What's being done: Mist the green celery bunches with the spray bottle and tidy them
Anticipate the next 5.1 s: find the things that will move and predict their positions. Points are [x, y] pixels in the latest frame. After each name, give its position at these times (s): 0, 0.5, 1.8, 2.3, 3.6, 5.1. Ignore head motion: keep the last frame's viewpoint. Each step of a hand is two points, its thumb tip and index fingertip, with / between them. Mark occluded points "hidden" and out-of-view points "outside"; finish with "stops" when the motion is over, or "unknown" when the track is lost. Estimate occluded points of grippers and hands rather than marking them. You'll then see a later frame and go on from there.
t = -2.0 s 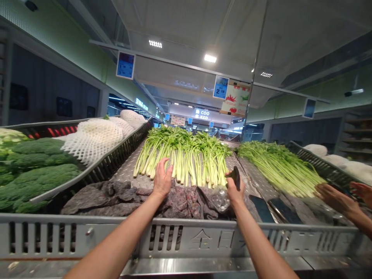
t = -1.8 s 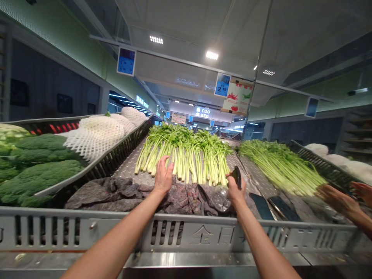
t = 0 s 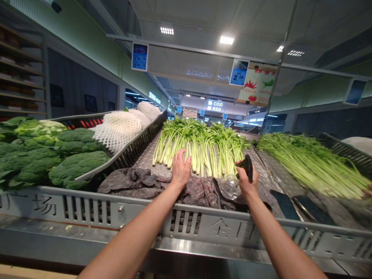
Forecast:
clear spray bottle with black trigger head: [238, 179] [236, 180] [219, 173] [220, 174] [220, 174] [207, 163]
left hand: [189, 157]/[187, 151] [191, 158]/[189, 151] [197, 159]/[194, 149] [196, 160]/[193, 150] [193, 158]/[190, 149] [189, 149]/[185, 141]
right hand: [239, 168]/[239, 163] [238, 168]/[237, 163] [221, 161]/[220, 157] [222, 162]/[220, 158] [222, 162]/[221, 158] [207, 152]/[208, 149]

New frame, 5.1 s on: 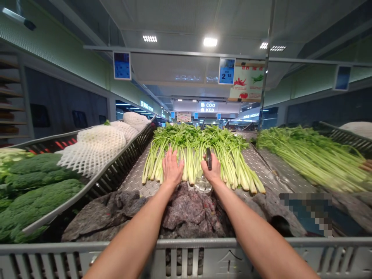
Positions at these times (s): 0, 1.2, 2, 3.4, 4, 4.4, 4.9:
clear spray bottle with black trigger head: [205, 174] [206, 184] [183, 183] [175, 195] [180, 191] stops
left hand: [182, 160]/[177, 151] [181, 165]/[175, 155] [165, 165]/[160, 154] [161, 171]/[156, 163] [160, 172]/[155, 164] stops
right hand: [204, 161]/[204, 157] [204, 168]/[202, 165] [179, 167]/[180, 165] [173, 176]/[173, 172] [177, 173]/[178, 171] [174, 175]/[176, 172] [176, 176]/[178, 172]

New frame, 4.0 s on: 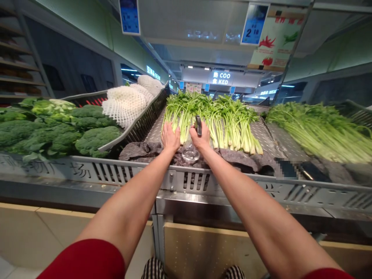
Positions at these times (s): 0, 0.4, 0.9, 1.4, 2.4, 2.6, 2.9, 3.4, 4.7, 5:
clear spray bottle with black trigger head: [194, 142] [193, 143] [194, 142] [215, 141] [227, 144] [232, 144] [239, 146] [246, 147] [250, 145] [241, 150]
left hand: [177, 128]/[172, 123] [176, 129]/[170, 123] [176, 129]/[171, 123] [179, 130]/[173, 123] [181, 131]/[177, 123] [181, 130]/[176, 124] [181, 130]/[176, 123] [181, 130]/[177, 123] [199, 132]/[194, 124] [199, 132]/[195, 124]
right hand: [192, 128]/[193, 127] [190, 129]/[191, 127] [192, 130]/[193, 128] [216, 125]/[215, 123] [229, 128]/[228, 127] [233, 129]/[232, 130] [242, 133]/[242, 130] [249, 133]/[247, 131] [255, 133]/[256, 128] [243, 135]/[242, 133]

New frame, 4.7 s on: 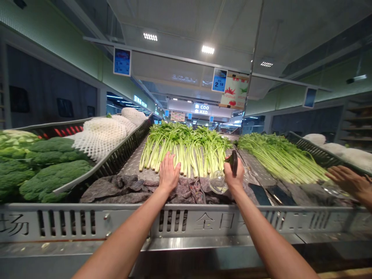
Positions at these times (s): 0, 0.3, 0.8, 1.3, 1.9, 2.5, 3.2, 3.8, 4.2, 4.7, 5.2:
clear spray bottle with black trigger head: [224, 174] [217, 180] [209, 173] [201, 174] [190, 176] [180, 171] [163, 171] [155, 177] [156, 176] [154, 178] [162, 173]
left hand: [178, 163]/[174, 155] [179, 164]/[175, 155] [179, 164]/[176, 156] [179, 165]/[176, 156] [175, 163]/[171, 155] [178, 169]/[178, 158] [172, 166]/[166, 157] [164, 169]/[160, 160] [163, 170]/[161, 163] [164, 175]/[164, 168] [169, 164]/[168, 158]
right hand: [226, 163]/[227, 158] [218, 165]/[217, 163] [211, 161]/[210, 156] [203, 161]/[203, 157] [191, 162]/[191, 158] [179, 155]/[181, 153] [186, 162]/[189, 151] [191, 190]/[190, 189] [204, 177]/[202, 175] [201, 185]/[199, 186] [205, 174]/[204, 171]

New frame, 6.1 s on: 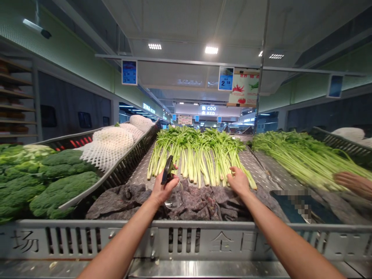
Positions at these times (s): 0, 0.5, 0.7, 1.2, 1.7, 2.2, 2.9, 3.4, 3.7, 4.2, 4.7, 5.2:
clear spray bottle with black trigger head: [170, 185] [186, 182] [187, 183] [186, 184] [187, 184] [188, 185] [187, 185] [188, 178] [193, 181] [193, 182] stops
left hand: [178, 178]/[177, 169] [192, 174]/[192, 166] [194, 179]/[194, 172] [194, 180]/[194, 172] [194, 180]/[194, 170] [196, 181]/[196, 172] [195, 181]/[195, 170] [194, 172]/[193, 165] [200, 175]/[200, 168] [201, 177]/[201, 168] stops
right hand: [229, 175]/[228, 169] [224, 175]/[225, 165] stops

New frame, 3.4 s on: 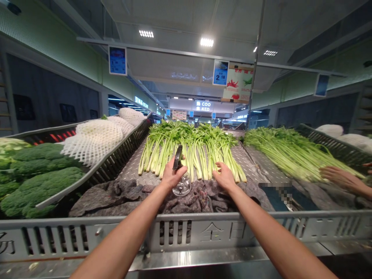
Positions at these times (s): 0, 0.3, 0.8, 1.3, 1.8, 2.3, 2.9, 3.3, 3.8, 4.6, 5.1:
clear spray bottle with black trigger head: [180, 173] [185, 175] [186, 176] [186, 177] [186, 177] [187, 178] [190, 171] [195, 174] [195, 175] [217, 169] [221, 174]
left hand: [186, 167]/[185, 159] [192, 169]/[192, 162] [193, 171]/[193, 163] [194, 172]/[195, 164] [193, 172]/[194, 164] [195, 175]/[197, 164] [196, 165]/[195, 159] [202, 168]/[200, 161] [203, 165]/[197, 154] [215, 181]/[208, 164] [197, 162]/[192, 154]
right hand: [214, 171]/[215, 164] [215, 170]/[216, 163] [216, 171]/[215, 164] [216, 171]/[215, 165] [216, 171]/[215, 165] [215, 171]/[215, 165] [212, 168]/[210, 160] [207, 166]/[208, 157] [192, 178]/[189, 165] unknown

